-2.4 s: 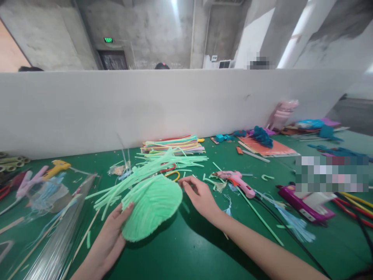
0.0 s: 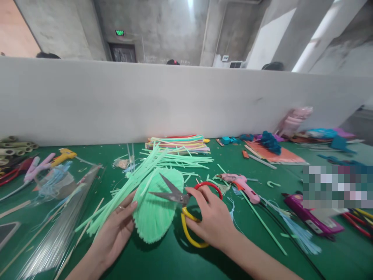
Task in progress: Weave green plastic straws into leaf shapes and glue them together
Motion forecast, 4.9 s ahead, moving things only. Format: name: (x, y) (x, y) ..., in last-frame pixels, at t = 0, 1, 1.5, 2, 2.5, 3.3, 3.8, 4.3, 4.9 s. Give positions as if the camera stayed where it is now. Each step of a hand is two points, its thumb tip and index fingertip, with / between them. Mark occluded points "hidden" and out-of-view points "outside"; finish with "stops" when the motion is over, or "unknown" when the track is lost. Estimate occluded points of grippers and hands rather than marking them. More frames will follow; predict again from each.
green woven leaf with loose strands: (156, 202) (166, 205) (166, 205) (167, 209) (168, 212) (165, 215) (158, 216) (141, 216) (143, 223)
scissors with red and yellow handles: (188, 202) (197, 189) (197, 193) (197, 189) (199, 183) (203, 187) (216, 188) (225, 209) (208, 235)
left hand: (139, 203)/(139, 190) (150, 211)/(147, 196) (148, 210)/(146, 196) (148, 209)/(147, 197) (151, 208)/(150, 196) (148, 207)/(149, 195) (142, 203)/(145, 193) (129, 195)/(129, 187) (133, 199)/(133, 191)
right hand: (187, 211)/(186, 189) (190, 197)/(194, 177) (190, 198)/(193, 183) (196, 190)/(195, 183) (201, 183)/(198, 181) (201, 190)/(205, 183) (212, 208)/(213, 182) (221, 212)/(220, 207) (192, 205)/(193, 205)

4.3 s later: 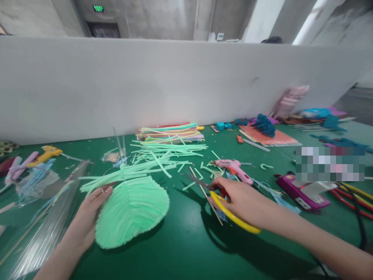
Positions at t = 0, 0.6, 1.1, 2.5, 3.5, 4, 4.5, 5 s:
green woven leaf with loose strands: (132, 208) (134, 215) (138, 215) (142, 218) (145, 200) (149, 198) (147, 201) (146, 201)
scissors with red and yellow handles: (216, 196) (194, 226) (194, 226) (194, 226) (189, 223) (213, 208) (169, 199) (161, 207)
short green straw piece: hidden (172, 182) (193, 193) hidden (178, 201) stops
left hand: (117, 189)/(118, 181) (121, 193)/(122, 185) (125, 194)/(121, 190) (132, 198)/(133, 187) (127, 193)/(129, 188) (131, 199)/(134, 187) (136, 201)/(135, 184) (135, 202)/(136, 186)
right hand: (213, 197)/(213, 193) (182, 194)/(184, 194) (199, 200)/(208, 209) (164, 190)/(165, 194) (207, 235)/(191, 208) (210, 218)/(202, 197) (176, 202)/(174, 183) (169, 211)/(165, 199)

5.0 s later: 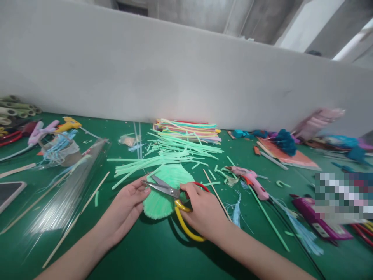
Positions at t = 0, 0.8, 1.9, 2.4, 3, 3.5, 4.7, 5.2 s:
green woven leaf with loose strands: (164, 190) (165, 187) (165, 190) (156, 190) (163, 198) (172, 186) (145, 224) (146, 227)
scissors with red and yellow handles: (182, 199) (174, 203) (197, 208) (224, 206) (246, 214) (246, 214) (235, 185) (212, 206)
left hand: (155, 188)/(155, 174) (154, 188)/(155, 173) (148, 180)/(152, 177) (141, 177)/(140, 173) (145, 179)/(145, 173) (152, 184)/(152, 176) (145, 183)/(157, 182) (142, 184)/(158, 179)
right hand: (184, 205)/(180, 193) (171, 202)/(177, 199) (188, 223)/(196, 205) (226, 209)/(226, 202) (191, 183)/(186, 186) (199, 175)/(194, 177) (227, 189)/(227, 176) (219, 204)/(207, 195)

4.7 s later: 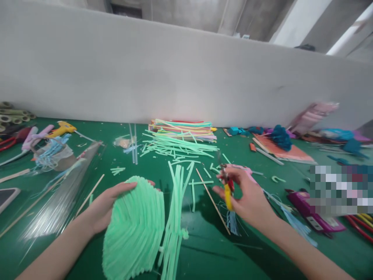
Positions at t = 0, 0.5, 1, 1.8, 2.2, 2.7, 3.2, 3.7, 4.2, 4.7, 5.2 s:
green woven leaf with loose strands: (138, 226) (139, 228) (139, 230) (137, 228) (137, 229) (136, 230) (140, 215) (144, 215) (145, 211) (143, 212) (142, 214)
scissors with red and yellow handles: (226, 184) (203, 205) (199, 202) (195, 197) (196, 198) (219, 170) (217, 199) stops
right hand: (219, 188)/(219, 174) (212, 203)/(199, 194) (206, 202)/(195, 190) (204, 196)/(192, 188) (198, 191)/(194, 189) (210, 177)/(218, 170) (194, 171)/(196, 174) (173, 192)/(178, 195) (177, 200)/(176, 201) (176, 210)/(176, 209) (171, 219)/(174, 214)

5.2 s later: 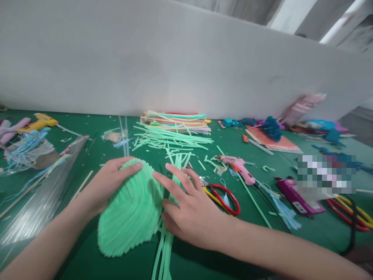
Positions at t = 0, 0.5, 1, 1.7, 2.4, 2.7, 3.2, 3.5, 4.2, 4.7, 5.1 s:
green woven leaf with loose strands: (134, 210) (134, 191) (113, 179) (154, 198) (151, 194) stops
left hand: (144, 167)/(144, 168) (162, 147)/(162, 151) (146, 135)/(147, 139) (154, 226)/(151, 234) (168, 213)/(166, 221) (169, 213)/(167, 218) (168, 213)/(164, 219) (166, 207)/(161, 217) (163, 201)/(157, 211) (160, 221)/(157, 226) (163, 220)/(159, 221)
right hand: (165, 213)/(168, 207) (167, 196)/(169, 191) (195, 158)/(187, 151) (183, 217)/(183, 215) (177, 210)/(179, 213) (182, 209)/(175, 208) (209, 178)/(207, 179) (167, 231)/(172, 218) (168, 221)/(165, 220) (175, 211)/(173, 210) (166, 213)/(163, 212)

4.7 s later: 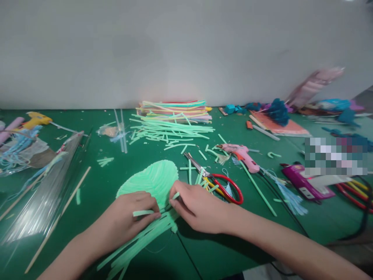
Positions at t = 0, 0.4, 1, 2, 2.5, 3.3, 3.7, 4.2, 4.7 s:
left hand: (159, 213)/(156, 218) (162, 212)/(159, 213) (165, 210)/(162, 213) (161, 198)/(161, 193) (144, 205)/(140, 210) (159, 203)/(160, 208) (164, 207)/(162, 210) (153, 218)/(156, 216) (143, 225)/(146, 220)
right hand: (173, 203)/(172, 203) (165, 205)/(162, 204) (164, 202)/(161, 199) (163, 197)/(163, 202) (173, 195)/(173, 196) (174, 210)/(173, 213) (171, 203)/(172, 205) (170, 206)/(173, 206) (172, 209)/(175, 206)

